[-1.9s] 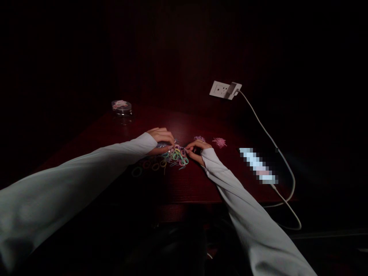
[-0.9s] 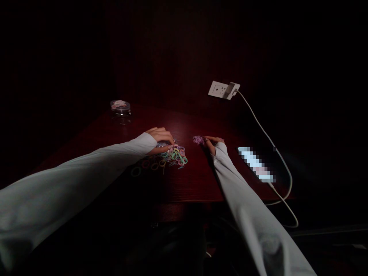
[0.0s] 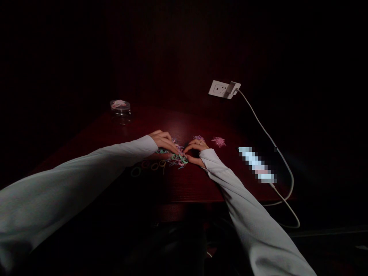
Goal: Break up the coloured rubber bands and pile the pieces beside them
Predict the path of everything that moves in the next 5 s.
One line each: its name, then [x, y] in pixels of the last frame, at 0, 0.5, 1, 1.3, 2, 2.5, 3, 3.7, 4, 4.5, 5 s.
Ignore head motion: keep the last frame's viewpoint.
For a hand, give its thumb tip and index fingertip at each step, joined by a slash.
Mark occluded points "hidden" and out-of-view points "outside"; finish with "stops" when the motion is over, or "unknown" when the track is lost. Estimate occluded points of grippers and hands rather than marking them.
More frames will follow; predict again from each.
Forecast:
small purple rubber band: [182, 153] [182, 151] [186, 144] [202, 140] [199, 138] hidden hidden hidden hidden hidden hidden
left hand: [173, 155]/[179, 155] [173, 154]/[181, 153] [173, 152]/[181, 149] [173, 149]/[178, 147] [168, 140]/[173, 140] [166, 144]/[168, 146] [167, 149]/[171, 150] [172, 148]/[174, 148] [176, 156]/[176, 152] [176, 150]/[174, 152] [175, 148]/[175, 149]
right hand: [183, 155]/[183, 153] [184, 152]/[183, 151] [189, 146]/[188, 146] [202, 140]/[202, 142] [202, 140]/[198, 139] [183, 154]/[184, 155] [180, 160]/[179, 156] [179, 159]/[180, 159] [180, 155]/[180, 155] [179, 153]/[178, 154] [176, 154]/[176, 154]

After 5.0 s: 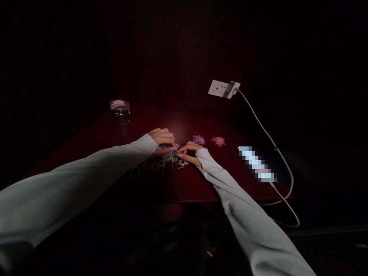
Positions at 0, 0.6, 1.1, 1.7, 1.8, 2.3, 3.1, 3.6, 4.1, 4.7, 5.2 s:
small purple rubber band: [177, 151] [178, 150] [196, 139] [202, 141] hidden hidden hidden hidden hidden hidden hidden
left hand: [175, 148]/[174, 149] [174, 147]/[173, 149] [174, 145]/[172, 148] [173, 147]/[171, 149] [172, 147]/[171, 149] [172, 143]/[167, 146] [171, 140]/[168, 143] [170, 140]/[168, 144] [170, 142]/[167, 144] [170, 144]/[165, 146] [171, 138]/[169, 142]
right hand: [176, 154]/[176, 154] [178, 152]/[177, 153] [195, 138]/[195, 142] [204, 142]/[204, 144] [207, 137]/[205, 143] [194, 137]/[190, 145] [173, 149]/[172, 151] [172, 150]/[173, 150] [171, 152]/[172, 151] [172, 153]/[172, 152] [174, 150]/[173, 148]

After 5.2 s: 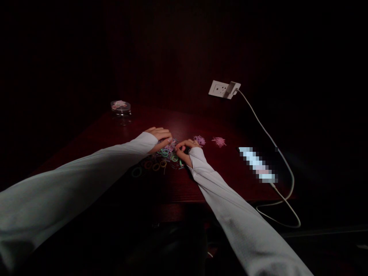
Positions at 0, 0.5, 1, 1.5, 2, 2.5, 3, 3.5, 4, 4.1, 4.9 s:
small purple rubber band: hidden hidden hidden [175, 144] [176, 144] [175, 144] [179, 143] [202, 139] hidden hidden hidden
right hand: [174, 150]/[174, 148] [174, 150]/[173, 149] [173, 149]/[173, 149] [175, 147]/[175, 148] [176, 142]/[175, 148] [176, 144]/[175, 148] [183, 143]/[182, 147] [203, 138]/[203, 141] [209, 133]/[203, 143] [206, 135]/[201, 146] [180, 144]/[180, 141]

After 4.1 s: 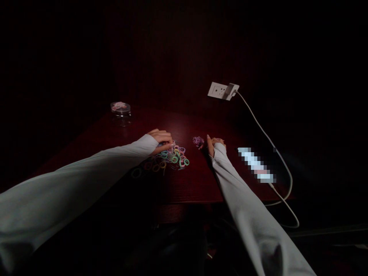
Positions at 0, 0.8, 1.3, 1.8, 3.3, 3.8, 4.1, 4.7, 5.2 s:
left hand: [174, 144]/[169, 148] [174, 142]/[168, 148] [174, 142]/[166, 149] [174, 143]/[167, 150] [173, 143]/[170, 147] [162, 136]/[166, 137] [165, 143]/[167, 141] [168, 146]/[167, 144] [171, 143]/[167, 144]
right hand: [205, 136]/[201, 147] [180, 145]/[180, 142] [173, 147]/[173, 146] [174, 146]/[173, 145] [204, 138]/[202, 137] [182, 143]/[180, 142] [177, 146]/[175, 144] stops

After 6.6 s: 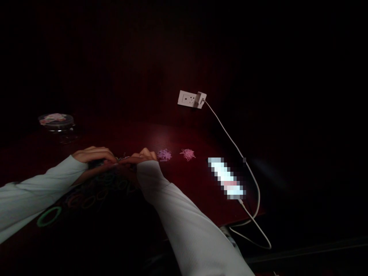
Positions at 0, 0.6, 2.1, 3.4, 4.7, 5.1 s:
small pink rubber band: hidden hidden hidden hidden [124, 162] [138, 159]
right hand: [116, 170]/[114, 164] [115, 169]/[116, 167] [123, 171]/[118, 166] [125, 168]/[121, 166] [123, 165]/[126, 163] [138, 160]/[138, 160]

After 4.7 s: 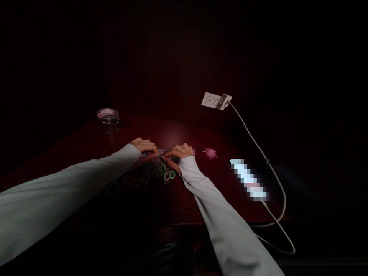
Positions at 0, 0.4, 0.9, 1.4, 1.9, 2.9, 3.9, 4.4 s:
small pink rubber band: [162, 155] [171, 154] [173, 153] [201, 145] [201, 147] hidden hidden hidden
left hand: [159, 154]/[157, 158] [156, 153]/[155, 157] [155, 155]/[155, 157] [156, 156]/[154, 159] [156, 155]/[155, 158] [152, 134]/[156, 140] [140, 125]/[139, 135] [130, 119]/[128, 127]
right hand: [160, 157]/[161, 156] [172, 154]/[171, 154] [174, 154]/[175, 154] [200, 146]/[201, 149] [199, 145]/[198, 149] [163, 153]/[161, 152] [158, 160]/[155, 159] [123, 197]/[115, 188]

